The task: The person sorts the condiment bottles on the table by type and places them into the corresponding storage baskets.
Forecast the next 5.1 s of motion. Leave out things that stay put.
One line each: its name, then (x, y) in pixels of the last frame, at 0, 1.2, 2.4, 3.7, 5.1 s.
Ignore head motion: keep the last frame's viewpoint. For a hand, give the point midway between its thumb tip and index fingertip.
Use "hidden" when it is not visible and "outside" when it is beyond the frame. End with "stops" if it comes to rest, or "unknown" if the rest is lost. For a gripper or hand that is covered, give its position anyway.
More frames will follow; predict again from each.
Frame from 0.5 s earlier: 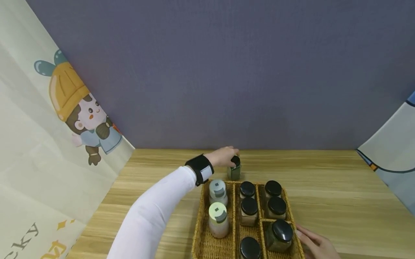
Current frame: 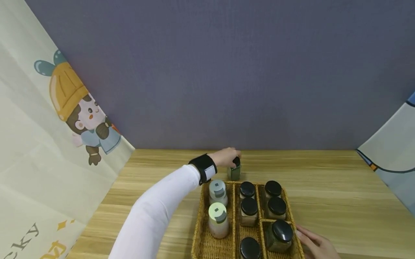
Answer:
black-lidded glass jar of green spice: (234, 169) (231, 175) (240, 162) (258, 168) (272, 215)
left hand: (241, 164) (238, 170) (246, 157) (267, 163) (286, 212)
right hand: (299, 231) (297, 249) (299, 232) (300, 228) (298, 244)

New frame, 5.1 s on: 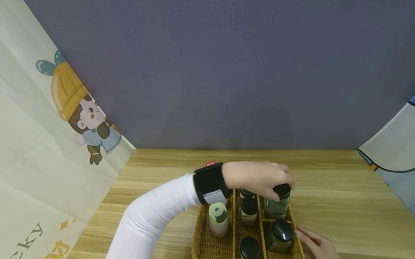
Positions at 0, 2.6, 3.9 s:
left hand: (291, 198) outside outside

